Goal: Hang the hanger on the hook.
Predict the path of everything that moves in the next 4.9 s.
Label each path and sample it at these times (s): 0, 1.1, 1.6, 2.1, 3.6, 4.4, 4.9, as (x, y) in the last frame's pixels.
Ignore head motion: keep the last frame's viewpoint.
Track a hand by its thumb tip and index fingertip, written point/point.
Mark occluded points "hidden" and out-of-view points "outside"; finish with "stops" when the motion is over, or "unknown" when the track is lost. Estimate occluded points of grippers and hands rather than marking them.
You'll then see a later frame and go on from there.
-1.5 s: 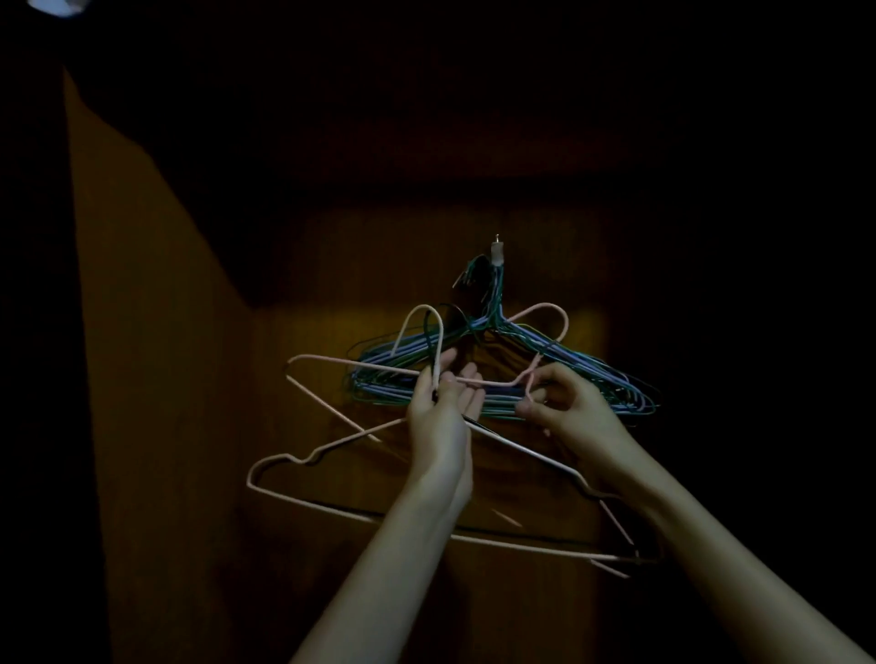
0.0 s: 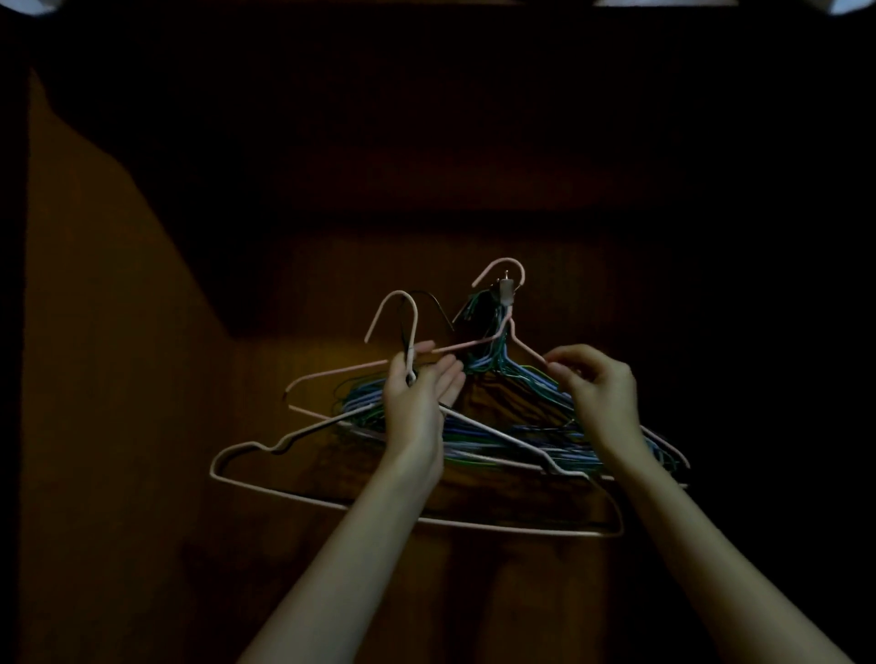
black notched hanger: (418, 463) (416, 514) (435, 552) (476, 537) (501, 574) (502, 444) (501, 418)
pale pink notched hanger: (415, 465) (413, 517) (426, 559) (439, 618) outside (439, 535) (417, 501)
left hand: (439, 365)/(442, 343) (423, 403)/(439, 383) (439, 445)/(452, 425) (432, 475)/(448, 444) (458, 528)/(475, 489) (456, 392)/(472, 356) (441, 367)/(458, 337)
right hand: (551, 362)/(540, 356) (533, 388)/(529, 369) (470, 497)/(466, 502) (523, 485)/(519, 488) (506, 484)/(506, 493) (570, 399)/(564, 394) (542, 370)/(538, 370)

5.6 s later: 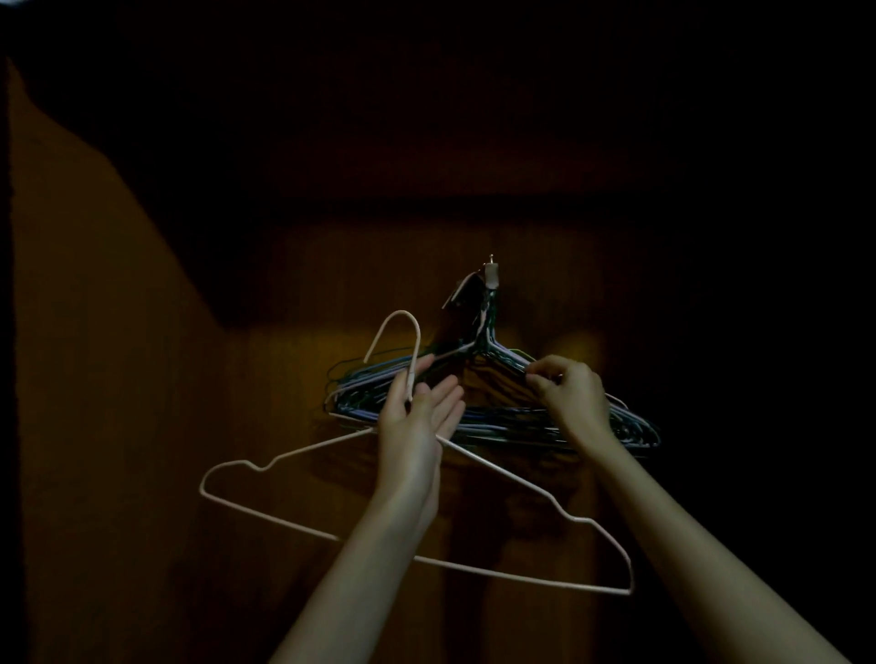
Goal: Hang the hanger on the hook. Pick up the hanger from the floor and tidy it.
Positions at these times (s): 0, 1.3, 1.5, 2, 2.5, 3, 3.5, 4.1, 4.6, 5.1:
pale pink notched hanger: (415, 504) (478, 458) (486, 437) (497, 406) (487, 406) (488, 402) (480, 395) (480, 395) (480, 395) hidden
left hand: (425, 382)/(440, 353) (386, 435)/(399, 413) (396, 421)/(401, 384) (417, 393)/(426, 358) (412, 400)/(421, 358) (411, 399)/(423, 359) (433, 423)/(436, 380) (666, 517)/(678, 451) unknown
right hand: (529, 372)/(524, 370) (574, 429)/(569, 427) (580, 400)/(578, 401) (573, 367)/(572, 372) (551, 373)/(550, 376) (554, 370)/(557, 375) (565, 419)/(574, 375) (859, 592)/outside unknown

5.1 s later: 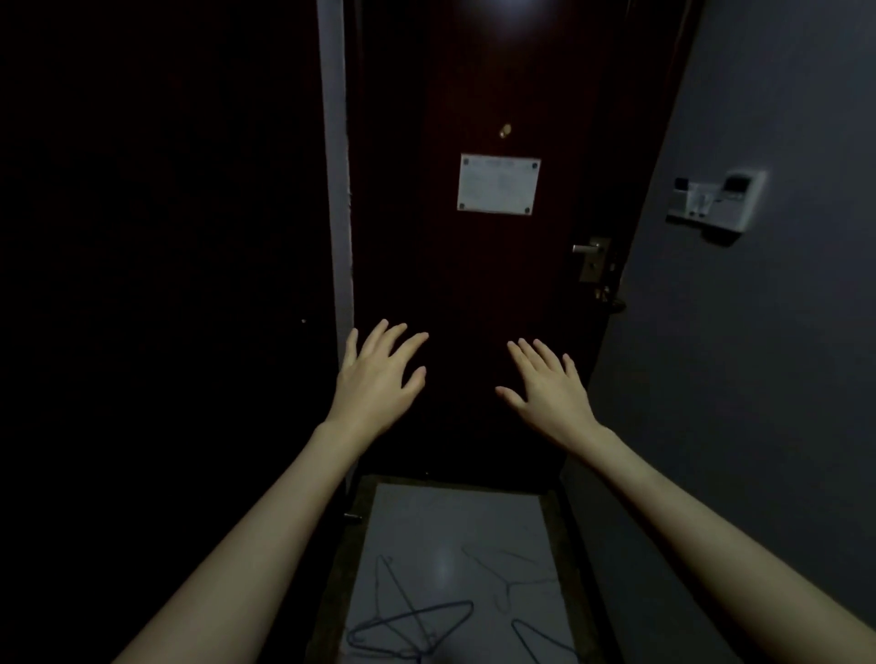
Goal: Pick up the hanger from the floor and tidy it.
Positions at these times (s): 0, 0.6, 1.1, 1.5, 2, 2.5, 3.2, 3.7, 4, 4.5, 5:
left hand: (423, 362)/(423, 322) (439, 587)/(440, 558) outside outside outside outside outside outside outside (423, 659)/outside outside
right hand: (501, 383)/(512, 337) (485, 577)/(499, 543) outside/(475, 661) outside outside outside outside outside outside outside outside

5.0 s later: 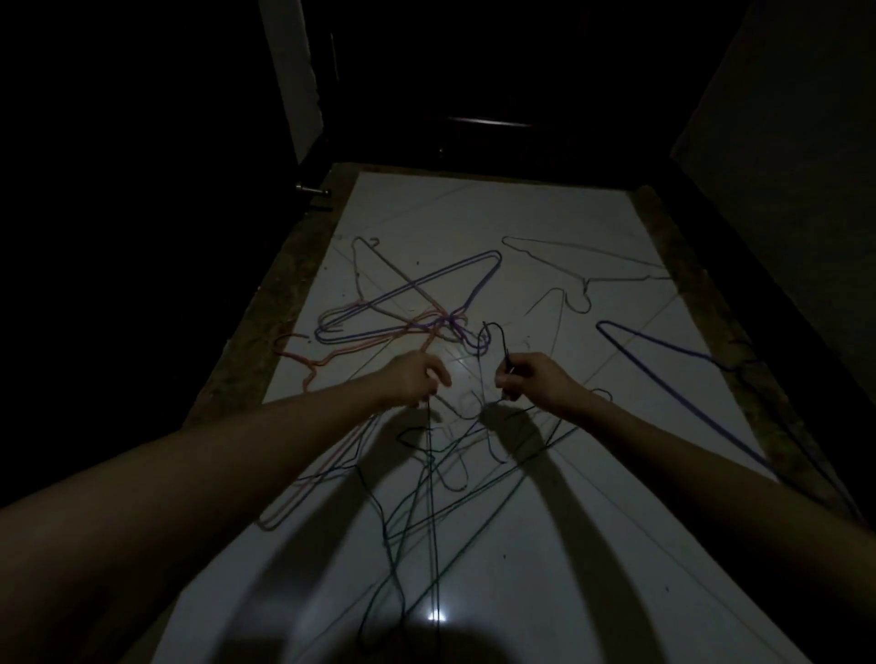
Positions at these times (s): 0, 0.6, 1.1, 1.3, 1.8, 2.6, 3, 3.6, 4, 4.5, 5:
dark green wire hanger: (493, 465) (526, 473) (554, 482) (559, 476) (571, 458) (507, 449) (489, 438) (483, 402) (476, 418) (404, 413) (314, 408)
green notched wire hanger: (445, 520) (454, 548) (430, 510) (433, 498) (438, 473) (483, 513) (412, 446) (403, 411) (440, 425) (395, 420) (311, 412)
dark teal wire hanger: (407, 500) (431, 501) (454, 476) (459, 461) (456, 452) (451, 454) (446, 463) (446, 463) (446, 463) (446, 463) (438, 455)
left hand: (435, 378)/(445, 382) (441, 491)/(455, 470) (445, 446)/(466, 427) (446, 419)/(470, 406) (446, 434)/(472, 397) (470, 442)/(481, 407) (463, 387)/(460, 318) (450, 319)/(450, 310) (462, 327)/(472, 312) (406, 342)/(412, 328) (352, 325)/(360, 319)
right hand: (496, 378)/(498, 385) (521, 395)/(522, 403) (551, 387)/(550, 397) (558, 380)/(557, 391) (573, 351)/(571, 364) (522, 355)/(521, 365) (512, 320)/(510, 330) (509, 276)/(497, 289) (495, 317)/(484, 315) (419, 349)/(422, 340) (403, 445)/(395, 434)

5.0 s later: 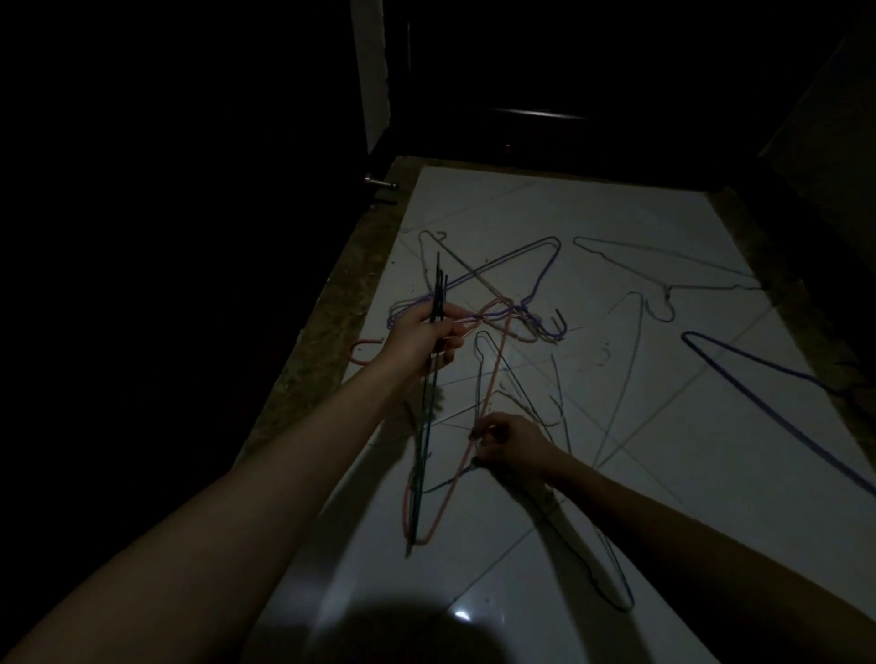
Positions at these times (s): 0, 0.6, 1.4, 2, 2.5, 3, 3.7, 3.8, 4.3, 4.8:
dark green wire hanger: (427, 411) (378, 437) (391, 435) (435, 437) (452, 442) (480, 447) (478, 417) (494, 425) (484, 421) (407, 392)
green notched wire hanger: (424, 415) (375, 442) (387, 438) (429, 440) (445, 446) (474, 451) (473, 419) (489, 427) (478, 424) (403, 394)
dark teal wire hanger: (527, 465) (554, 439) (585, 363) (595, 387) (620, 392) (664, 360) (596, 419) (586, 422) (507, 417) (410, 391)
red notched hanger: (449, 390) (454, 396) (468, 373) (473, 365) (489, 369) (537, 366) (520, 421) (520, 421) (520, 421) (511, 411)
left hand: (449, 324)/(461, 319) (411, 355)/(420, 343) (440, 369)/(450, 378) (448, 366)/(460, 359) (466, 368)/(478, 369) (495, 361)/(509, 361) (493, 307)/(512, 301) (507, 322)/(528, 311) (492, 331)/(499, 306) (417, 322)/(422, 310)
right hand: (484, 451)/(475, 439) (509, 443)/(492, 433) (542, 357)/(518, 347) (532, 375)/(510, 359) (540, 384)/(526, 350) (598, 348)/(590, 356) (565, 329)/(565, 310) (561, 331)/(562, 317) (497, 323)/(490, 314) (471, 423)/(475, 402)

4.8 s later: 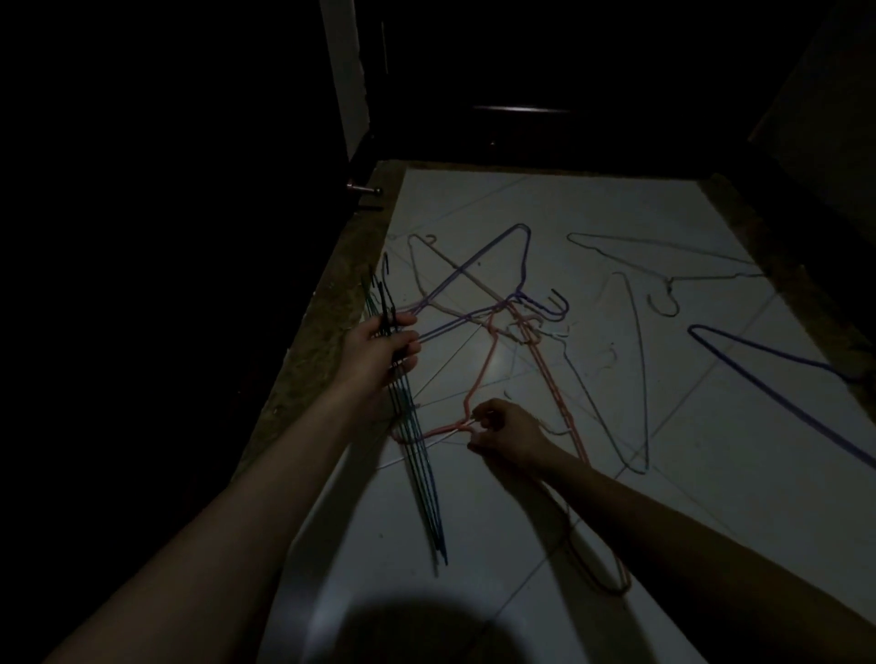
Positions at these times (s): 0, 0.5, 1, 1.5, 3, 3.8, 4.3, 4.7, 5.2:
dark green wire hanger: (407, 413) (335, 433) (392, 435) (411, 412) (445, 434) (377, 411) (390, 423) (443, 451) (460, 474)
green notched wire hanger: (402, 416) (332, 438) (389, 440) (407, 414) (442, 437) (374, 414) (386, 427) (440, 456) (456, 477)
dark teal wire hanger: (411, 416) (338, 434) (395, 437) (416, 412) (449, 434) (381, 412) (395, 423) (446, 452) (465, 474)
red notched hanger: (520, 424) (526, 419) (581, 397) (617, 365) (465, 430) (395, 408) (419, 412) (463, 450) (483, 474)
white wire hanger: (465, 397) (465, 397) (465, 397) (465, 397) (465, 397) (466, 393) (471, 426) (509, 460) (496, 468)
left hand: (413, 335)/(417, 323) (365, 343)/(369, 332) (424, 332)/(429, 320) (452, 313)/(464, 303) (468, 338)/(474, 319) (424, 341)/(435, 317) (443, 341)/(449, 326) (465, 350)/(474, 331) (521, 374)/(520, 342)
right hand: (478, 439)/(480, 416) (476, 398)/(471, 374) (574, 299)/(564, 301) (629, 298)/(622, 296) (537, 404)/(535, 387) (529, 403)/(531, 397) (546, 374)/(549, 369) (543, 329)/(551, 316) (526, 317)/(538, 270)

